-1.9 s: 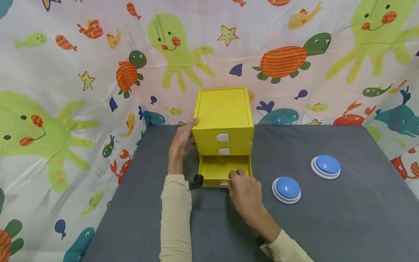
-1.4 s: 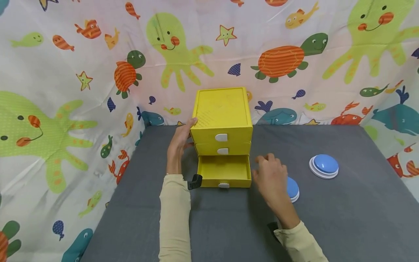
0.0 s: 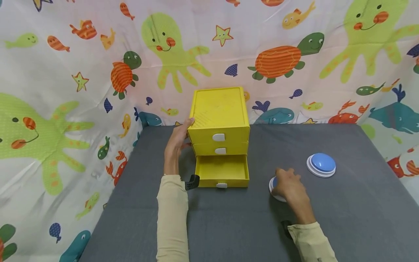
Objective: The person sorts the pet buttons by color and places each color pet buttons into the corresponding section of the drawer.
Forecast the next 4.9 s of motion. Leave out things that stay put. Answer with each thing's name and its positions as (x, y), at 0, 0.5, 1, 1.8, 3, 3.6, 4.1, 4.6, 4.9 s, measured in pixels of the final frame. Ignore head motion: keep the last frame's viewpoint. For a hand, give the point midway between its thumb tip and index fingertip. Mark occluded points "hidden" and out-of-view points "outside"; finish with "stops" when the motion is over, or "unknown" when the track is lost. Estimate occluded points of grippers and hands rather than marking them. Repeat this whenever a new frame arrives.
blue pet button: (282, 188) (277, 177) (251, 169) (216, 170) (209, 172) stops
right hand: (276, 184) (270, 173) (246, 166) (212, 170) (205, 172) (213, 167) (250, 156) (288, 157) (307, 157)

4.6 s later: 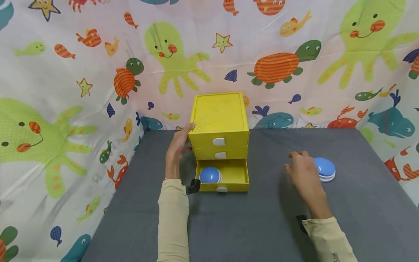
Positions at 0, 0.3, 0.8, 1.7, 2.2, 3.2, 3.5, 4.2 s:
blue pet button: (323, 169) (323, 169) (320, 168) (283, 163) (244, 169) (233, 175) stops
right hand: (287, 161) (306, 162) (312, 165) (276, 160) (239, 166) (227, 174) (228, 175) (226, 183)

